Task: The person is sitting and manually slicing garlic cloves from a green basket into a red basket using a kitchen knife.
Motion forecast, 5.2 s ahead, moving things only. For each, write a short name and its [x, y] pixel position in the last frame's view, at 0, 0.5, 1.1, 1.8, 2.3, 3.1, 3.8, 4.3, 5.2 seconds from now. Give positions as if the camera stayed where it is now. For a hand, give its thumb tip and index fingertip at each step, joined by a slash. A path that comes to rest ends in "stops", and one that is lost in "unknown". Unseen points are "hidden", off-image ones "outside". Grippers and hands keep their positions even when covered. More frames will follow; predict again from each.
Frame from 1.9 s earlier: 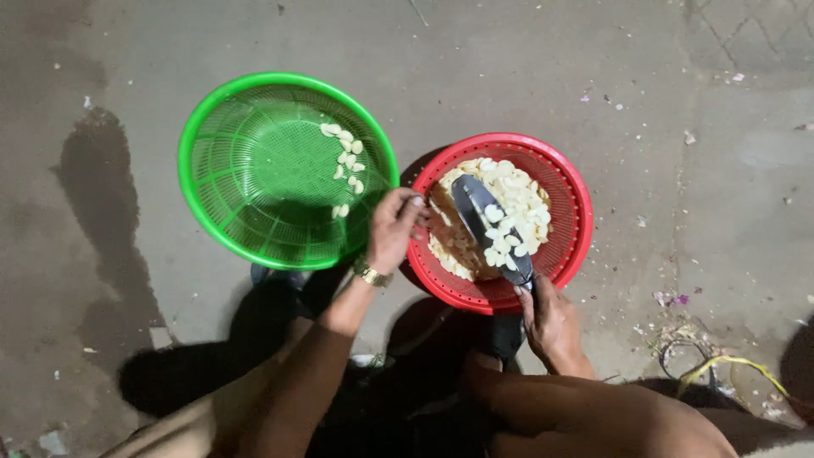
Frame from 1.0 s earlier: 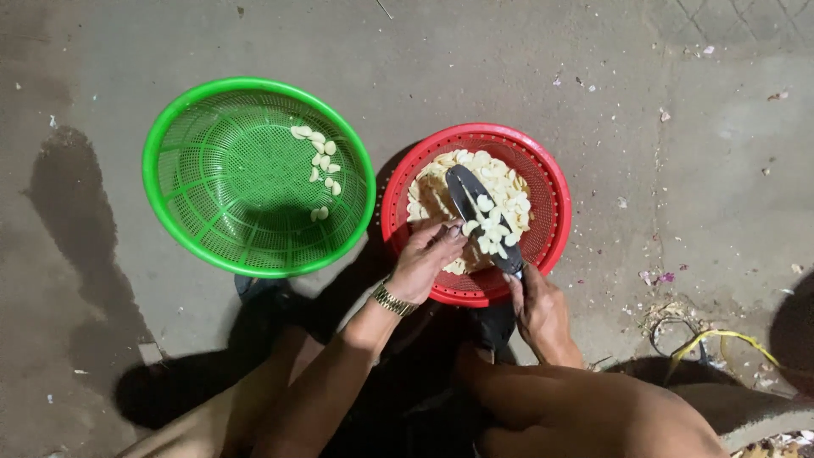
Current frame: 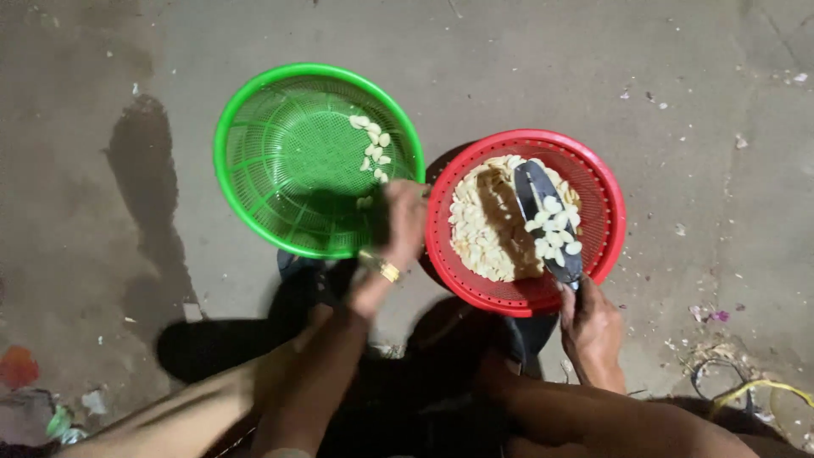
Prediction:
dark slicing knife: [549, 223] [546, 224] [544, 230] [533, 230] [518, 244] [529, 238] [550, 230] [515, 242] [521, 243]
peeled garlic clove: [369, 201] [419, 206] [492, 213] [507, 234] hidden hidden hidden hidden hidden
left hand: [422, 204]/[428, 192] [369, 202]/[365, 201] [479, 208]/[486, 207] [501, 230]/[511, 238] [512, 227]/[515, 222] [514, 229]/[506, 232] [374, 201]/[375, 194] [487, 207]/[493, 212] [513, 228]/[515, 229]
right hand: [559, 290]/[574, 281] [558, 289]/[569, 285] [554, 297]/[566, 287] [547, 299]/[559, 286] [543, 308]/[556, 296] [548, 304]/[565, 290] [562, 294]/[575, 283] [543, 303]/[558, 289] [544, 310]/[557, 298]

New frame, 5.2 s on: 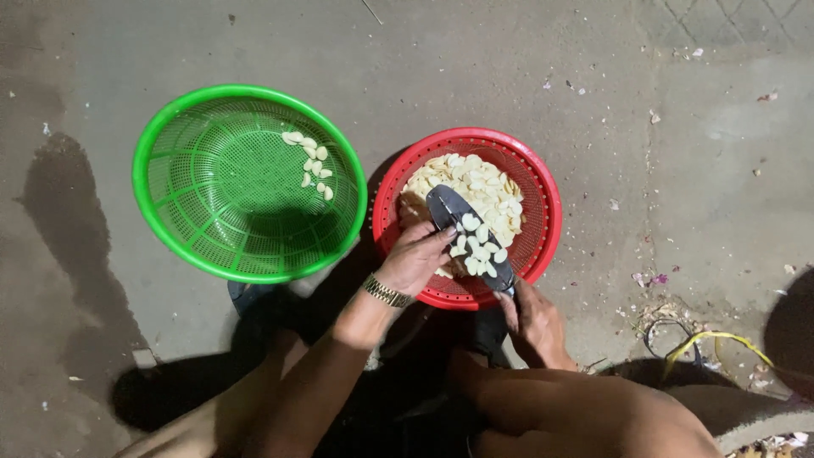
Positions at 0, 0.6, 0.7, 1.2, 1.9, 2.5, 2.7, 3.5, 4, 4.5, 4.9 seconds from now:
dark slicing knife: [471, 238] [496, 223] [499, 223] [490, 223] [491, 224] [534, 209] [555, 208] [505, 228] [467, 240] [467, 239] [481, 227]
peeled garlic clove: [328, 193] [325, 193] [324, 193] [321, 193] [319, 195] hidden hidden [439, 216] hidden hidden hidden
left hand: [456, 227]/[458, 227] [344, 194]/[338, 190] [337, 196]/[330, 193] [322, 201]/[322, 190] [322, 193]/[321, 192] [443, 238]/[449, 236] [483, 256]/[489, 253] [447, 221]/[446, 206] [445, 220]/[448, 232] [444, 223]/[445, 230] [460, 239]/[466, 244]
right hand: [500, 300]/[512, 286] [514, 284]/[524, 278] [514, 282]/[525, 278] [509, 283]/[519, 281] [510, 284]/[520, 287] [538, 273]/[541, 286] [553, 272]/[554, 288] [525, 289]/[536, 295] [499, 299]/[509, 284] [499, 301]/[510, 288] [502, 291]/[512, 279]

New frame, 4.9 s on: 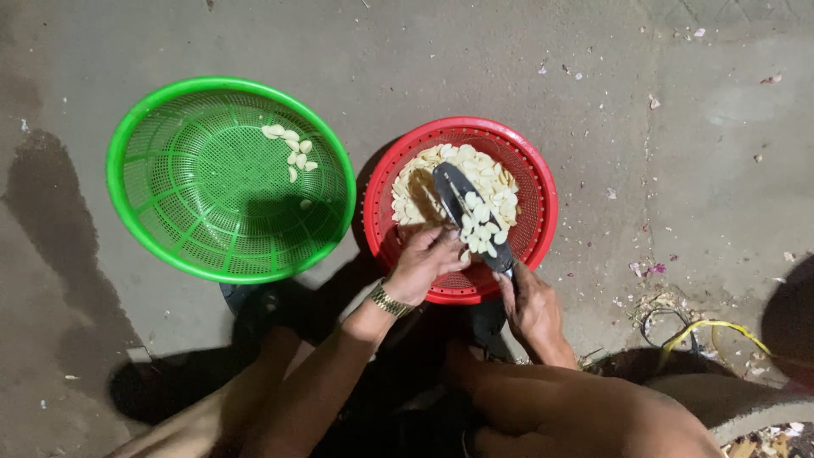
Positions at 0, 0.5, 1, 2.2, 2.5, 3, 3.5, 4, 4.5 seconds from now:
dark slicing knife: [474, 218] [467, 228] [469, 209] [519, 198] [504, 209] [465, 226] [476, 217] [478, 217] [470, 230]
peeled garlic clove: [305, 146] [305, 146] [305, 146] [308, 151] [414, 201] hidden hidden hidden hidden
left hand: [452, 232]/[459, 236] [443, 220]/[440, 230] [442, 216]/[449, 217] [312, 148]/[315, 145] [413, 199]/[420, 197] [434, 212]/[442, 218] [444, 221]/[454, 219] [451, 227]/[458, 222] [445, 218]/[439, 222]
right hand: [496, 283]/[506, 270] [497, 290]/[508, 275] [489, 272]/[502, 264] [522, 263]/[531, 276] [514, 275]/[524, 268] [494, 286]/[504, 272] [496, 279]/[505, 268] [497, 279]/[506, 267] [497, 289]/[509, 275]

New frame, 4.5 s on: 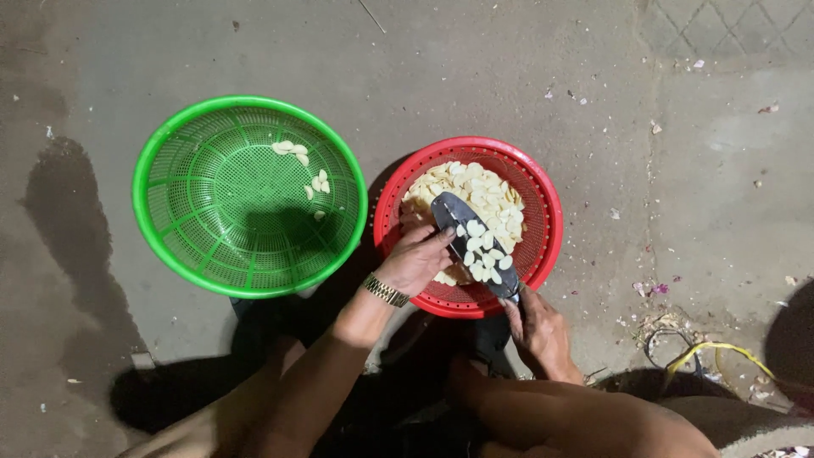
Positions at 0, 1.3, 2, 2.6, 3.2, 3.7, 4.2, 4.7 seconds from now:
dark slicing knife: [476, 246] [488, 226] [475, 236] [473, 241] [468, 246] [502, 231] [504, 228] [482, 229]
peeled garlic clove: [285, 145] [349, 175] hidden hidden hidden hidden hidden hidden
peeled garlic clove: hidden [293, 159] [293, 159] [293, 159] [293, 159] [338, 176] [382, 193] [424, 209]
left hand: [453, 233]/[447, 237] [342, 181]/[349, 173] [442, 230]/[454, 234] [451, 229]/[447, 239] [454, 230]/[454, 230] [309, 170]/[315, 157] [292, 161]/[288, 164] [403, 203]/[421, 201]
right hand: [502, 305]/[514, 291] [508, 286]/[517, 273] [501, 296]/[513, 280] [501, 301]/[513, 287] [499, 305]/[509, 291] [519, 292]/[528, 280] [521, 290]/[529, 283] [501, 292]/[513, 277]

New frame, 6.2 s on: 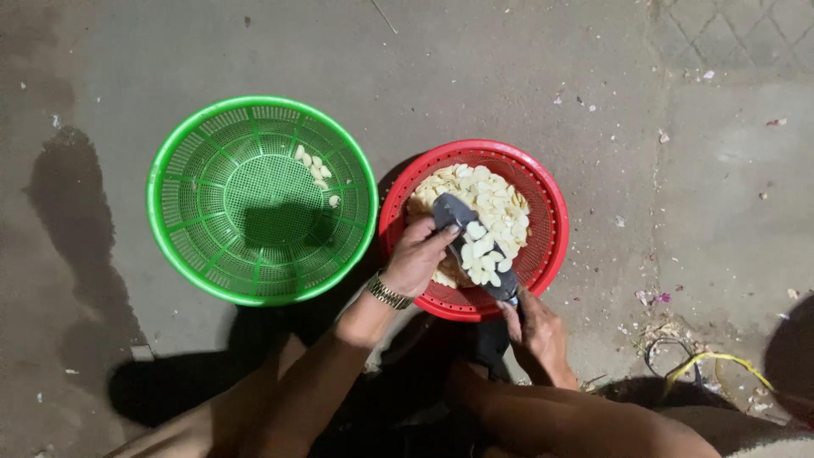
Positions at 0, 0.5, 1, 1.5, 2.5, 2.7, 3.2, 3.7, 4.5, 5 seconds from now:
dark slicing knife: [476, 246] [496, 223] [504, 220] [482, 225] [500, 231] [508, 227] [468, 243] [463, 248] [476, 238] [473, 238]
peeled garlic clove: hidden hidden hidden [297, 155] [319, 161] [316, 150] hidden hidden hidden hidden
left hand: [460, 221]/[462, 222] [464, 237]/[469, 238] [415, 224]/[415, 214] [471, 247]/[472, 247] [319, 163]/[314, 152] [314, 159]/[318, 148] [418, 217]/[431, 213] [423, 219]/[433, 213] [452, 235]/[450, 236] [454, 237]/[444, 230]
right hand: [505, 308]/[516, 293] [512, 290]/[524, 279] [519, 284]/[531, 273] [502, 286]/[495, 286] [514, 293]/[512, 280] [523, 293]/[522, 275] [497, 300]/[510, 282] [493, 303]/[503, 289] [497, 294]/[510, 277] [495, 296]/[507, 287]

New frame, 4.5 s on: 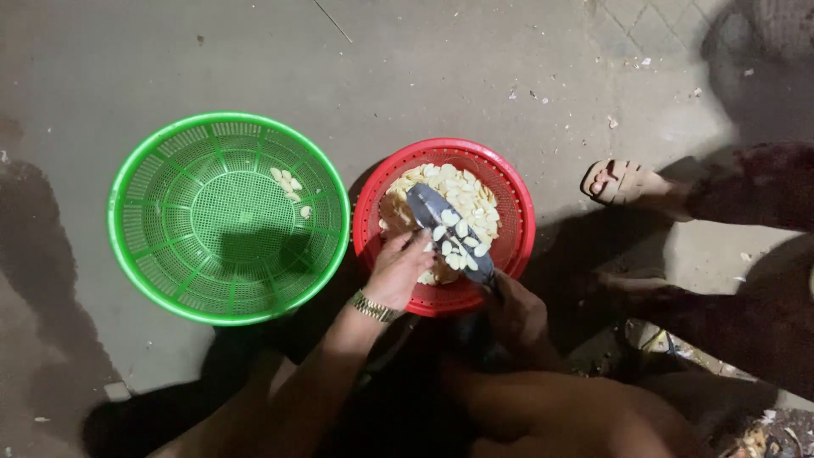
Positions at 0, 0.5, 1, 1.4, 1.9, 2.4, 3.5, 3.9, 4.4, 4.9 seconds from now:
dark slicing knife: [452, 234] [449, 235] [468, 223] [465, 224] [439, 242] [447, 236] [473, 220] [469, 222] [472, 224] [461, 236]
left hand: [428, 233]/[426, 235] [429, 234]/[420, 230] [282, 177]/[280, 176] [285, 178]/[281, 176] [400, 224]/[411, 223] [422, 226]/[427, 232] [295, 189]/[285, 179] [292, 186]/[285, 184] [304, 210]/[296, 203] [295, 220]/[296, 222]
right hand: [477, 286]/[488, 269] [475, 289]/[486, 279] [473, 289]/[487, 282] [472, 315]/[491, 279] [462, 353]/[496, 269] [496, 276]/[504, 272] [495, 275]/[499, 271] [489, 276]/[496, 274] [492, 279]/[499, 276] [491, 288]/[500, 281]

